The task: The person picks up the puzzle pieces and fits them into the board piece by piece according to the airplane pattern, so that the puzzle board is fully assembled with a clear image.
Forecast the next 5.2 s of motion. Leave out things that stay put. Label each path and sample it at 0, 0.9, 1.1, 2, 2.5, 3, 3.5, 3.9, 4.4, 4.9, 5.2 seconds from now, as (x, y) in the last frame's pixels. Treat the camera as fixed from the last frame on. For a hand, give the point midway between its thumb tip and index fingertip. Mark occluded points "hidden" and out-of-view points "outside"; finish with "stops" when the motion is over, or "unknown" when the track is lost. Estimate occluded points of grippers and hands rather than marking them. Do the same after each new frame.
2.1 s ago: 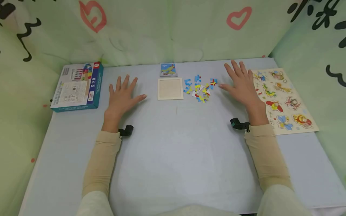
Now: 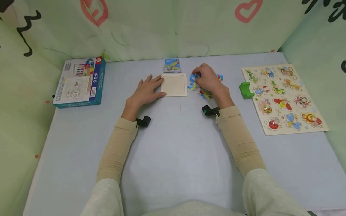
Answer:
blue corner jigsaw piece with cloud: (193, 78) (179, 78) (175, 79) (166, 80) stops
right hand: (199, 78) (184, 76) (181, 77) (174, 77) (174, 76) (174, 76) (178, 75) (197, 70) (206, 74) stops

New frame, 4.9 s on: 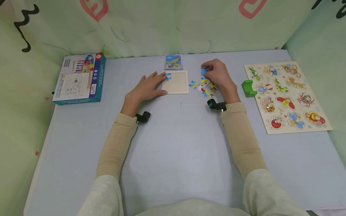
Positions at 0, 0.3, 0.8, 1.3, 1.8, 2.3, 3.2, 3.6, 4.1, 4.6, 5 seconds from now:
blue sky jigsaw edge piece: (204, 71) (205, 71) (204, 73) (196, 72) (184, 74) (176, 74) (173, 76) (173, 76) (173, 75) (176, 75) (176, 75)
right hand: (207, 72) (208, 71) (210, 71) (202, 70) (191, 71) (183, 72) (182, 74) (181, 74) (179, 74) (192, 73) (218, 71)

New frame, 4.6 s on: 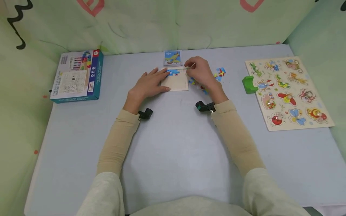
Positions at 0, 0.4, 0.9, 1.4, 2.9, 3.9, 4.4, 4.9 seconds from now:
jigsaw corner piece with red airplane tail: (221, 72) (221, 72) (222, 72) (222, 70) (183, 72) stops
right hand: (191, 69) (218, 68) (226, 72) (227, 70) (189, 70) (187, 71) (187, 70) (195, 74)

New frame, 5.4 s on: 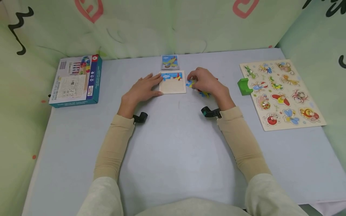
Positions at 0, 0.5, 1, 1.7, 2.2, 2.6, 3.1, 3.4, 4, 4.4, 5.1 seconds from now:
blue and yellow jigsaw edge piece: (190, 84) (190, 85) (184, 81) (167, 81) stops
right hand: (195, 84) (196, 85) (192, 80) (175, 80) stops

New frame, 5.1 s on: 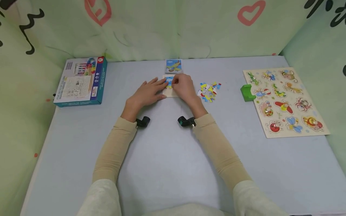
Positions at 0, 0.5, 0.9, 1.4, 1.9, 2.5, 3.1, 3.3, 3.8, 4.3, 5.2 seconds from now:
yellow and blue airplane jigsaw piece: (208, 98) (208, 98) (208, 98) (208, 98) (208, 98) (208, 98) (199, 95) (193, 92) (184, 89) (179, 85) (175, 86)
right hand: (178, 85) (182, 86) (202, 83) (221, 83) (215, 92) (213, 100) (204, 93) (199, 91) (189, 87) (184, 81) (179, 82)

